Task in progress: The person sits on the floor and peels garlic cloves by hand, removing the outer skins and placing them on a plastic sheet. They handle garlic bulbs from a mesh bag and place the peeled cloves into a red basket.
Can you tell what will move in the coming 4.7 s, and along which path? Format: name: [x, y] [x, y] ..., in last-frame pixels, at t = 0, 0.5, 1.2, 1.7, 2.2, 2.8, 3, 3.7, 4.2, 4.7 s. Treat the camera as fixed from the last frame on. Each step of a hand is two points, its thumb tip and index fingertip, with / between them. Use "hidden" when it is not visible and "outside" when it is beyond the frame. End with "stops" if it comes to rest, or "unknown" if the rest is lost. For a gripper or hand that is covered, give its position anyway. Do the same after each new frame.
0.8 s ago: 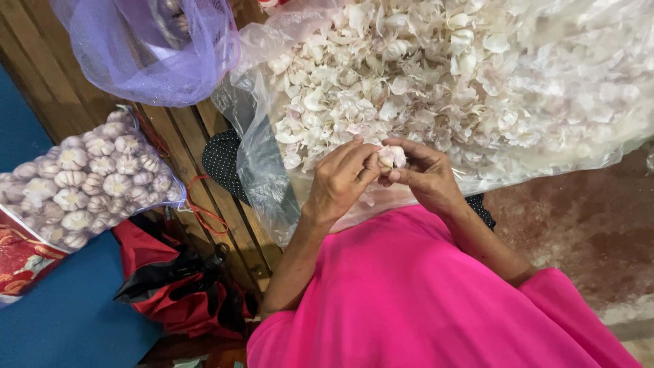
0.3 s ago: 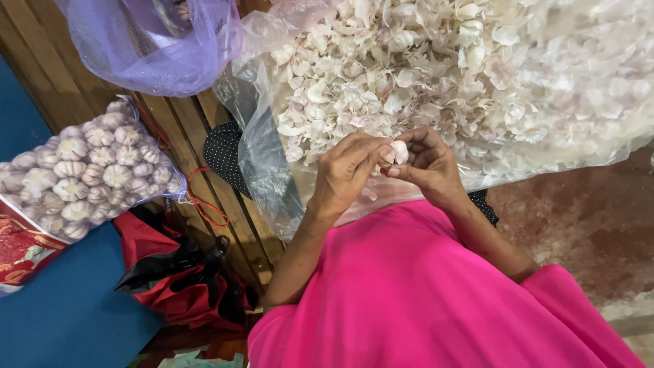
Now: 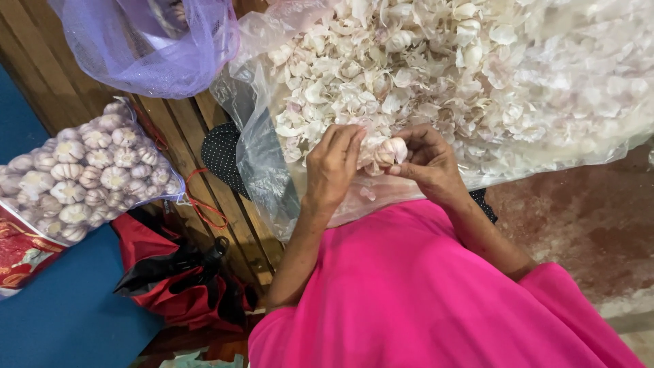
garlic bulb: [391, 152] [392, 151] [394, 148] [392, 149] [392, 155] [389, 159] [386, 166] [379, 154] [375, 158] [374, 158]
left hand: [361, 136]/[363, 129] [384, 146]/[383, 142] [375, 155]/[383, 145] [377, 154]/[383, 149] [380, 159]/[378, 154] [381, 157]/[380, 149] [374, 143]/[371, 149] [387, 170]/[378, 134] [379, 171]/[374, 143] [378, 171]/[374, 142]
right hand: [389, 169]/[396, 134] [388, 168]/[396, 136] [397, 162]/[396, 133] [391, 165]/[392, 134] [385, 173]/[389, 139] [389, 177]/[391, 141] [394, 182]/[395, 150] [386, 160]/[387, 140] [386, 166]/[389, 158] [388, 154]/[389, 154]

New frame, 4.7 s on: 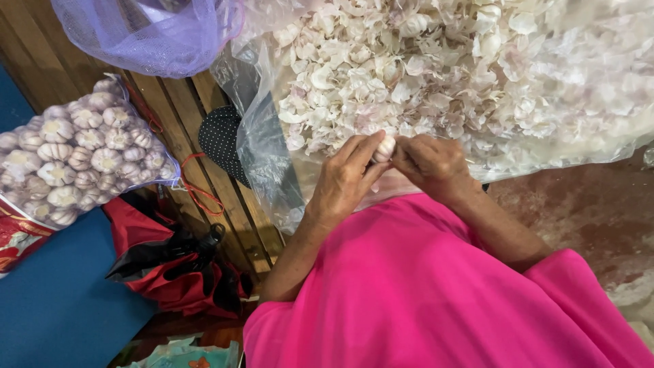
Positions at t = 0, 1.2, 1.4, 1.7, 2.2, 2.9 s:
garlic bulb: [383, 149] [389, 158] [393, 164] [392, 158] [387, 155] [374, 142]
left hand: [387, 163]/[385, 133] [396, 176]/[393, 141] [397, 183]/[394, 143] [392, 176]/[389, 138] [384, 167]/[387, 131] [388, 163]/[369, 121]
right hand: [398, 146]/[398, 146] [411, 143]/[414, 147] [411, 140]/[416, 141] [406, 142]/[397, 134] [388, 134]/[386, 141] [388, 150]/[388, 131]

